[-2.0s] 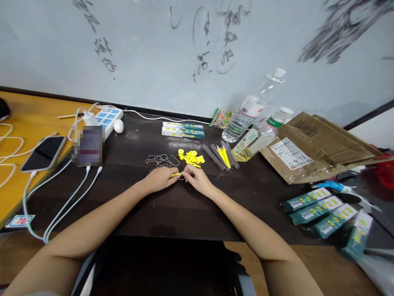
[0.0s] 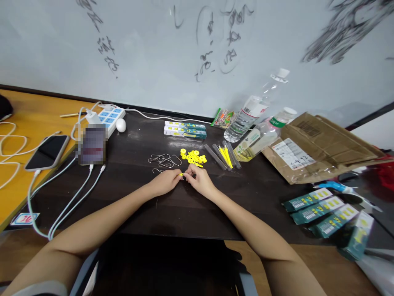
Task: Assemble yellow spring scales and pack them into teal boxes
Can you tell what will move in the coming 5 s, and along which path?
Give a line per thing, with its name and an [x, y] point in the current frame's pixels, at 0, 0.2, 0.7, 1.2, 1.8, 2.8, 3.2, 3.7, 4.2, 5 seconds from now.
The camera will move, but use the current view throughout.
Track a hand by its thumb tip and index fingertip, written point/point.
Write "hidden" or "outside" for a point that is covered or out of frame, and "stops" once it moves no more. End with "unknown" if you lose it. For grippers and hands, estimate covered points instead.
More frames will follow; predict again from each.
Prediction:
left hand: [181, 177]/[180, 182] [181, 175]/[182, 177] [185, 174]/[182, 170] [187, 177]/[181, 178] [186, 176]/[181, 178] [187, 176]/[182, 179] [188, 178]/[186, 181] [185, 172]/[185, 173] [183, 170]/[184, 174] [187, 175]/[184, 179]
right hand: [184, 174]/[188, 177] [185, 173]/[188, 175] [186, 174]/[186, 177] [185, 175]/[185, 170] [186, 172]/[185, 169] [185, 170]/[186, 173] stops

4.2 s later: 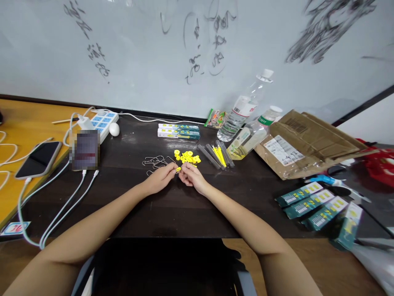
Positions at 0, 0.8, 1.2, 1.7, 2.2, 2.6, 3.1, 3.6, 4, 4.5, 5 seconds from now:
yellow scale rod with spring and hook: [177, 169] [175, 173] [173, 174] [173, 174] [174, 165] [173, 164] [168, 157] [172, 161] [168, 157] [170, 158] [181, 169]
left hand: [176, 171]/[177, 175] [180, 176]/[178, 180] [180, 177]/[173, 183] [172, 178]/[173, 176] [173, 167]/[170, 162] [170, 158]/[165, 152] [172, 160]/[171, 160] [176, 165]/[175, 165] [173, 161]/[173, 161] [173, 163]/[169, 161] [182, 178]/[180, 172]
right hand: [181, 168]/[184, 172] [181, 169]/[183, 174] [182, 167]/[185, 172] [176, 178]/[178, 173] [185, 168]/[188, 168] [178, 175]/[181, 174] [179, 170]/[178, 171] [176, 177]/[175, 175] [174, 181]/[175, 181] [176, 174]/[175, 174] [184, 165]/[182, 166]

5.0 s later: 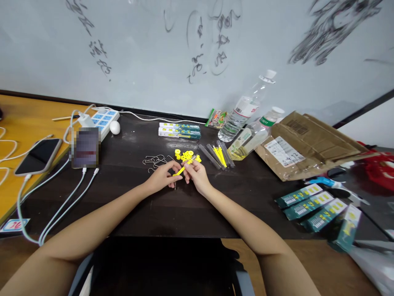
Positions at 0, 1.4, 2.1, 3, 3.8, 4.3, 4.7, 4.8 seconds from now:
yellow scale rod with spring and hook: [182, 169] [182, 170] [178, 164] [172, 150] [173, 160] [177, 164] stops
left hand: [182, 178]/[180, 171] [184, 174]/[185, 176] [176, 165]/[174, 170] [166, 153]/[167, 157] [171, 160]/[169, 165] [174, 166]/[172, 168] stops
right hand: [185, 164]/[183, 165] [185, 164]/[184, 167] [191, 160]/[191, 163] [181, 173]/[179, 175] [199, 160]/[196, 159] [193, 165]/[194, 166] [197, 160]/[197, 156] [194, 160]/[194, 156]

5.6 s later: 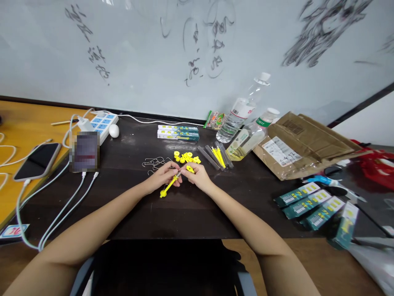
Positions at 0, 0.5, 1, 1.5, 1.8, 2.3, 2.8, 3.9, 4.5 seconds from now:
yellow scale rod with spring and hook: [170, 184] [167, 184] [166, 183] [164, 184] [165, 182] [166, 178] [168, 174] [162, 191] [164, 188]
flat yellow hanger piece: [190, 169] [189, 169] [182, 167] [181, 166] [182, 168] [181, 168] [181, 167] [187, 168] [187, 170]

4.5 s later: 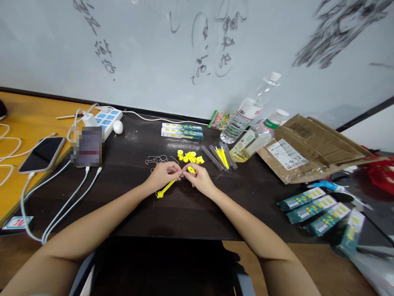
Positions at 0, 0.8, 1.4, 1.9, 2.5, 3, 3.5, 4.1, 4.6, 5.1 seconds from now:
yellow scale rod with spring and hook: [167, 187] [166, 192] [171, 175] [158, 193] [164, 189] [165, 182] [165, 183] [166, 181] [167, 180] [169, 183]
flat yellow hanger piece: [191, 169] [185, 171] [185, 174] [180, 171] [187, 171] [188, 171] [185, 173] [188, 170] [188, 166] [185, 170]

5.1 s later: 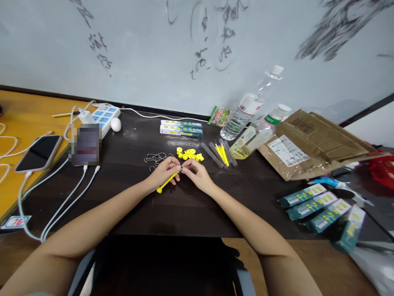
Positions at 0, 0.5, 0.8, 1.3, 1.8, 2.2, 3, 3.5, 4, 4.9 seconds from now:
yellow scale rod with spring and hook: [167, 181] [163, 185] [165, 183] [162, 186] [161, 187] [177, 172] [179, 169] [178, 171] [175, 173] [182, 164]
flat yellow hanger piece: [183, 168] [189, 164] [184, 163] [186, 167] [184, 165] [187, 164] [191, 158] [198, 155] [198, 156] [207, 149]
clear plastic tube: hidden [212, 154] [207, 148] [213, 147] [206, 150] [200, 152] [201, 151] [195, 157] [186, 165] [194, 157]
left hand: [183, 167]/[178, 167] [184, 169]/[184, 175] [183, 167]/[182, 173] [182, 171]/[183, 175] [183, 170]/[182, 174] [182, 172]/[181, 175] [182, 169]/[176, 178] [176, 172]/[177, 161] [172, 164]/[176, 163] [176, 162]/[179, 164]
right hand: [182, 170]/[182, 169] [184, 167]/[186, 164] [206, 153]/[206, 151] [211, 146]/[212, 148] [207, 148]/[207, 153] [197, 154]/[194, 155] [200, 152]/[197, 154] [196, 156]/[193, 157] [180, 173]/[181, 166] [200, 155]/[200, 152]

